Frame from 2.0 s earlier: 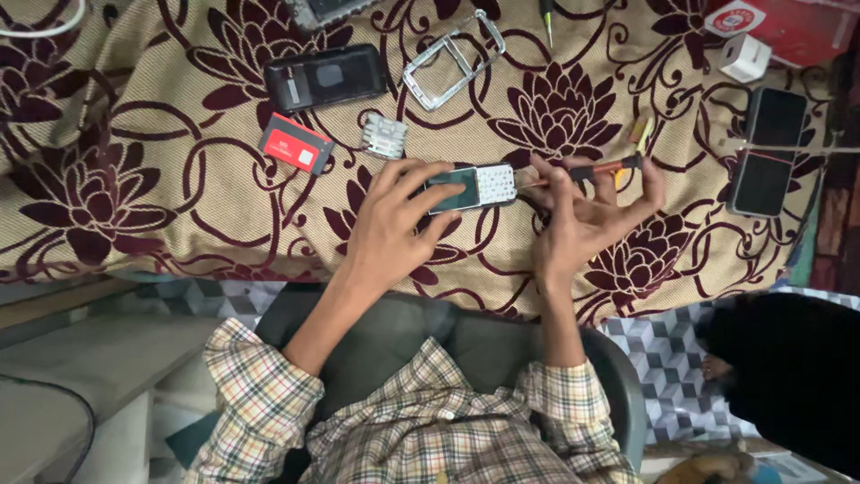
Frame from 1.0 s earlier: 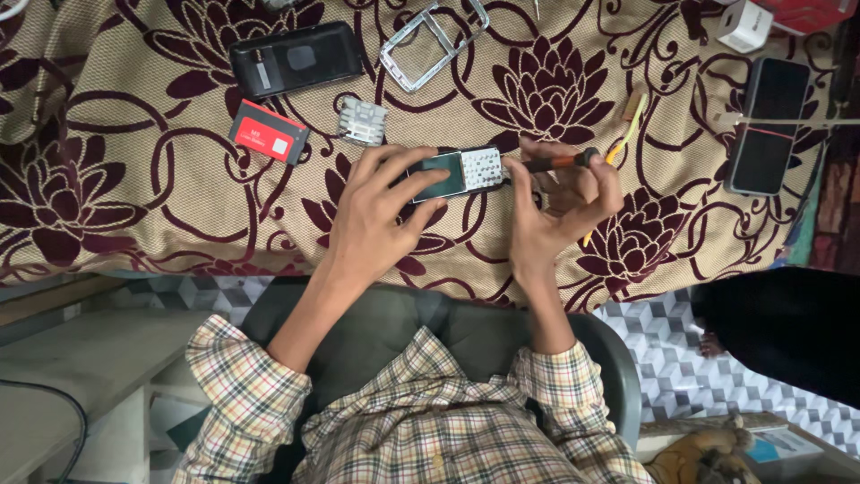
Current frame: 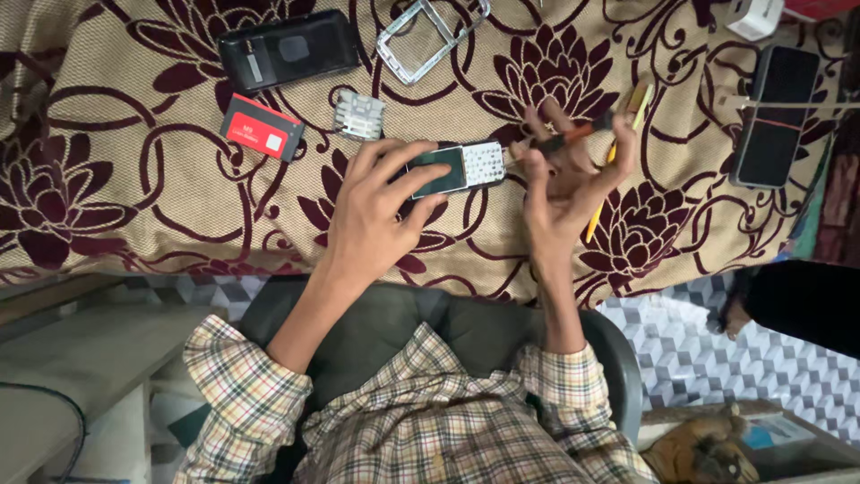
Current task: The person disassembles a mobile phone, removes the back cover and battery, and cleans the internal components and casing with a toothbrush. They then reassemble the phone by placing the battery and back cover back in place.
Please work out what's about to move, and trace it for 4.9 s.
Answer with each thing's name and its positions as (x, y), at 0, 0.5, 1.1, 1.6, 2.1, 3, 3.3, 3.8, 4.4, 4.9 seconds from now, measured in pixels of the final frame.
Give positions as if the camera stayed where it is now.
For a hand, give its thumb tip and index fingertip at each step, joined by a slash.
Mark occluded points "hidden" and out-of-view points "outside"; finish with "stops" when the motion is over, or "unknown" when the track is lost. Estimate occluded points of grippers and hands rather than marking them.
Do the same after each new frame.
black and orange screwdriver: (564, 138) (544, 137) (553, 130) (547, 146) (528, 164) (513, 166) (528, 164) (494, 174) (519, 156) (504, 158)
right hand: (534, 154)/(611, 126) (506, 151)/(580, 119) (550, 141)/(595, 109) (529, 165)/(595, 135) (508, 166)/(517, 158) (537, 150)/(531, 141) (520, 180)/(519, 172) (501, 176)/(516, 167) (516, 164)/(517, 157) (504, 173)/(511, 162)

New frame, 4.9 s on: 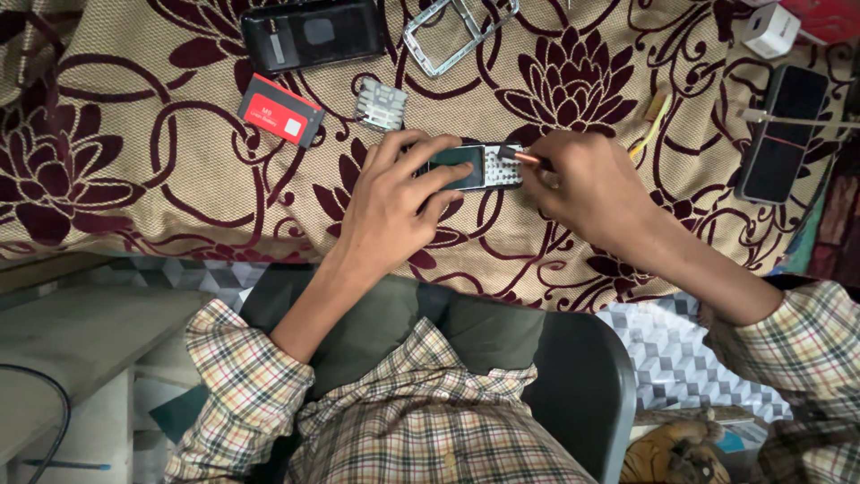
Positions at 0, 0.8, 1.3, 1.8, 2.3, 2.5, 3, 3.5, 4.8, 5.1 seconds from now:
black and orange screwdriver: (528, 159) (325, 32) (490, 126) (503, 153) (533, 146) (536, 146) (546, 144) (536, 148) (486, 115) (485, 115)
phone circuit board with screen: (478, 167) (478, 167) (478, 167) (487, 166) (492, 164) (494, 163) (505, 162) (503, 165) (501, 177) (501, 177)
black phone inner frame: hidden hidden hidden (438, 180) (459, 183) (460, 183) (466, 183) (462, 188) (446, 188) (444, 189)
left hand: (453, 197)/(465, 170) (447, 195)/(459, 168) (452, 205)/(452, 132) (455, 204)/(436, 100) (456, 207)/(449, 108) (457, 207)/(455, 117) (468, 208)/(461, 128) (458, 211)/(462, 122) (460, 213)/(444, 108) (459, 216)/(443, 109)
right hand: (527, 174)/(534, 163) (338, 58)/(340, 33) (476, 169)/(470, 126) (498, 197)/(488, 147) (516, 193)/(515, 137) (518, 192)/(520, 134) (523, 194)/(529, 136) (517, 195)/(518, 136) (477, 110)/(476, 117) (477, 103)/(476, 114)

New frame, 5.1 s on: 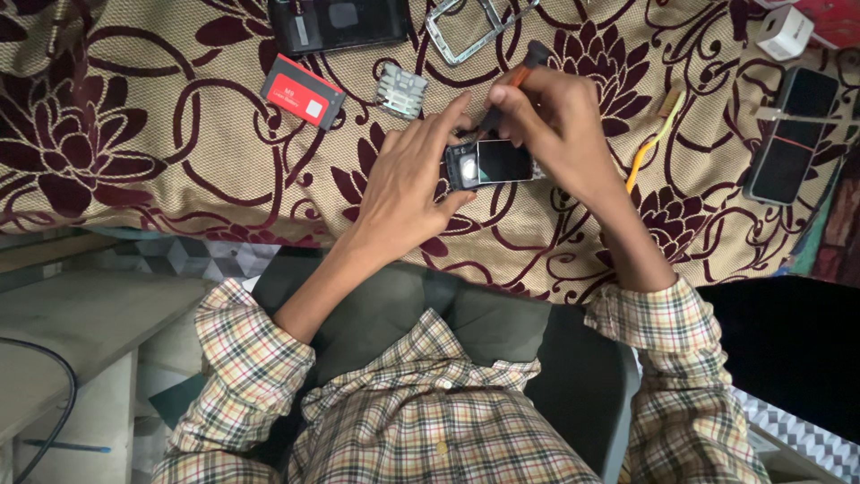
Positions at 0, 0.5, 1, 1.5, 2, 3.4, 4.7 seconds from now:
black and orange screwdriver: (503, 102) (517, 104) (547, 165) (673, 130) hidden (681, 164) (681, 164)
phone circuit board with screen: (515, 161) (515, 161) (530, 164) (627, 126) (661, 63) (616, 81) hidden
black phone inner frame: (460, 175) (470, 178) (465, 170) (531, 163) (531, 163) (505, 144) (497, 158)
yellow toothbrush: (637, 163) (637, 163) (637, 163) (637, 163) (637, 163) (602, 215) (584, 180)
left hand: (473, 203)/(463, 93) (483, 200)/(474, 146) (486, 176)/(474, 161) (601, 116)/(606, 100) (616, 24)/(598, 41) (475, 174)/(491, 137) (459, 178)/(471, 111)
right hand: (496, 88)/(494, 102) (512, 96)/(503, 108) (521, 202)/(532, 135) (611, 158)/(638, 115) (650, 87)/(682, 53) (602, 211)/(621, 191) (579, 190)/(594, 167)

